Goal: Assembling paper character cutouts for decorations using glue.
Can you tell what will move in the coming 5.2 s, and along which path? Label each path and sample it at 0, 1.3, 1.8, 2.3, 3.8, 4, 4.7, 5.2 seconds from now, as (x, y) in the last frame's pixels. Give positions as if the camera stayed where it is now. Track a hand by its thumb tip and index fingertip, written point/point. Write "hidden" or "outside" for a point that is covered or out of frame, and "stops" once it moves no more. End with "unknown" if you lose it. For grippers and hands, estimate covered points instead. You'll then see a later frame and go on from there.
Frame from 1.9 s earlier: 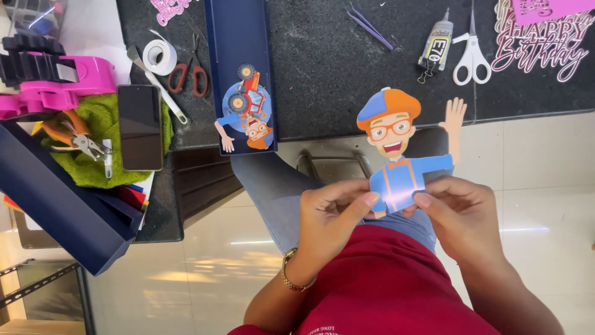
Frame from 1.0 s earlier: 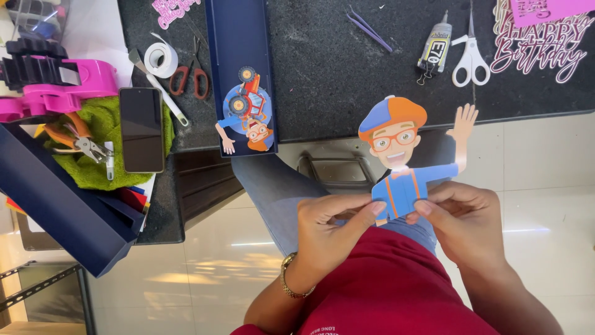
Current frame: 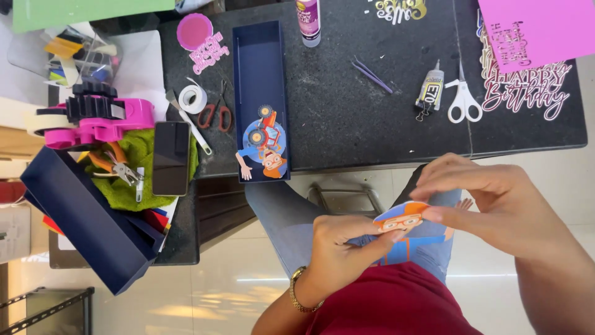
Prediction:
waving cartoon character paper cutout: (409, 233) (409, 179) (420, 212) (422, 239) (412, 226) (413, 221) (406, 202) (401, 192)
left hand: (397, 233)/(393, 237) (400, 236)/(385, 196) (379, 212)/(385, 201) (393, 222)/(388, 230) (390, 224)/(380, 190) (397, 224)/(383, 183) (402, 234)/(370, 159) (390, 219)/(364, 163)
right hand: (427, 215)/(415, 195) (400, 226)/(397, 222) (447, 202)/(450, 169) (426, 214)/(423, 209) (417, 219)/(423, 228) (419, 214)/(425, 222) (416, 210)/(418, 212) (414, 219)/(404, 208)

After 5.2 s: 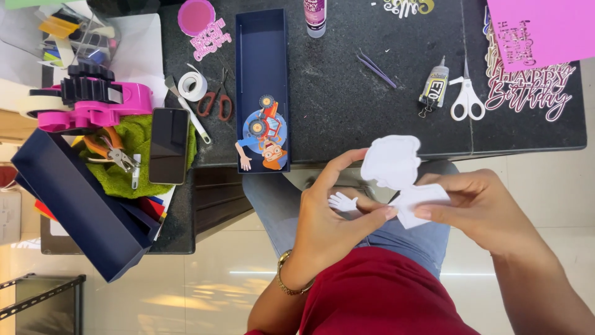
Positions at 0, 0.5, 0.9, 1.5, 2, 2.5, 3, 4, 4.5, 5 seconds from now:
waving cartoon character paper cutout: (403, 184) (399, 144) (355, 137) (361, 125) (366, 135) (367, 137) (346, 129) (399, 130) (394, 149) (387, 151)
left hand: (393, 210)/(369, 153) (350, 197)/(272, 127) (342, 165)/(326, 138) (372, 135)/(369, 106) (373, 136)/(370, 107) (368, 134)/(361, 103) (342, 138)/(319, 115) (384, 171)/(375, 152) (375, 174)/(374, 175) (369, 177)/(368, 184)
right hand: (414, 213)/(405, 201) (407, 159)/(413, 154) (369, 150)/(370, 138) (364, 170)/(373, 139) (379, 170)/(381, 139) (383, 165)/(382, 145) (346, 150)/(350, 120) (400, 143)/(401, 134) (456, 174)/(422, 173) (434, 204)/(423, 196)

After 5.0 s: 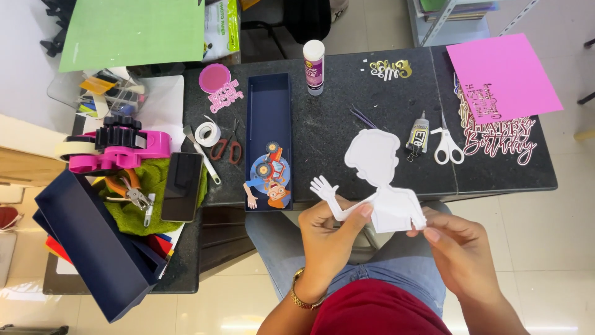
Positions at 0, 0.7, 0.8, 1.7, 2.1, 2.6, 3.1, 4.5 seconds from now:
waving cartoon character paper cutout: (382, 186) (389, 196) (396, 200) (428, 223) (425, 225) (437, 216) (422, 193) (440, 185)
left hand: (368, 207)/(367, 213) (387, 211)/(385, 217) (391, 214)/(391, 214) (406, 232)/(402, 214) (391, 214)/(402, 221) (418, 223)/(411, 226) (411, 218)/(405, 202) (429, 215)/(416, 192)
right hand: (426, 232)/(416, 225) (409, 232)/(404, 220) (434, 230)/(415, 194) (445, 180)/(444, 185) (437, 201)/(422, 193) (439, 182)/(437, 189) (417, 205)/(419, 208) (438, 217)/(439, 217)

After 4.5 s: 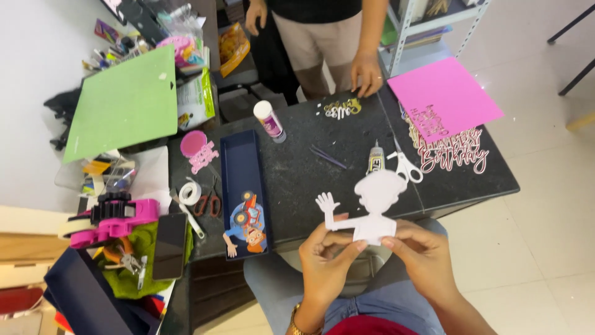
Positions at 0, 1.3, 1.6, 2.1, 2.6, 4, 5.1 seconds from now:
waving cartoon character paper cutout: (376, 210) (288, 231) (301, 214) (310, 188) (324, 191) (291, 207) (286, 210)
left hand: (365, 241)/(353, 221) (295, 256)/(292, 254) (307, 230)/(305, 227) (309, 204)/(289, 189) (308, 200)/(291, 186) (316, 215)/(290, 198) (309, 211)/(285, 197)
right hand: (384, 240)/(384, 240) (329, 189)/(334, 167) (325, 180)/(314, 179) (325, 203)/(331, 186) (335, 204)/(336, 201) (317, 214)/(318, 206) (323, 244)/(319, 241)

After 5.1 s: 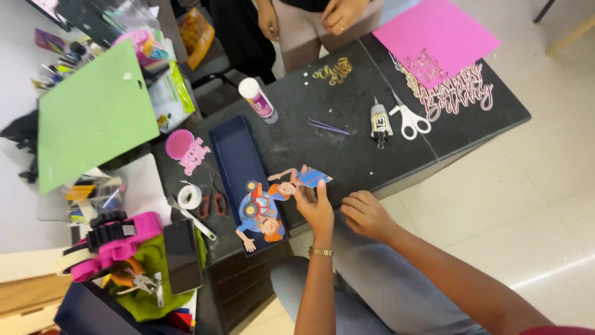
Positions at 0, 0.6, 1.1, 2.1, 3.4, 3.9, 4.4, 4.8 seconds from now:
waving cartoon character paper cutout: (297, 183) (299, 181) (298, 182) (300, 183) (297, 309) (315, 285) (352, 257) (349, 256)
left hand: (322, 179)/(293, 170) (322, 178)/(295, 169) (325, 179)/(296, 169) (326, 180)/(296, 170) (321, 299)/(298, 293) (337, 281)/(309, 272) (374, 256)/(349, 242) (371, 254)/(344, 242)
right hand: (344, 210)/(340, 208) (374, 193)/(370, 179) (369, 198)/(367, 177) (369, 195)/(368, 173) (416, 232)/(413, 234) (406, 308)/(406, 264) (401, 305)/(396, 261) (398, 296)/(394, 254)

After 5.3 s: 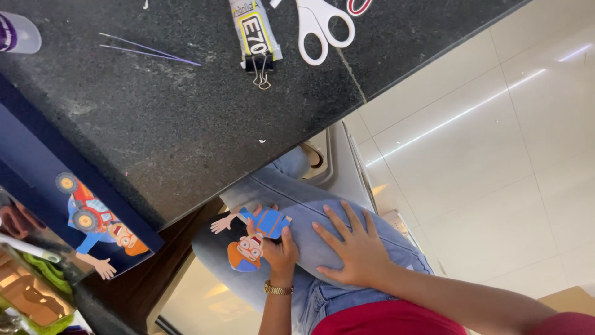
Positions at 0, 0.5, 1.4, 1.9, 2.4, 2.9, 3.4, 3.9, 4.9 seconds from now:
waving cartoon character paper cutout: (258, 236) (260, 239) (261, 244) (263, 233) (255, 233) (273, 234) (266, 238) stops
left hand: (283, 229)/(250, 218) (287, 231)/(254, 222) (285, 234)/(252, 228) (289, 227)/(261, 214) (280, 228)/(247, 214) (302, 242)/(270, 216) (296, 245)/(264, 218) stops
right hand: (318, 270)/(312, 224) (316, 267)/(310, 222) (298, 257)/(290, 217) (303, 252)/(295, 222) (303, 260)/(295, 234) (307, 252)/(302, 222) (308, 247)/(302, 217) (308, 246)/(301, 216) (309, 242)/(302, 212)

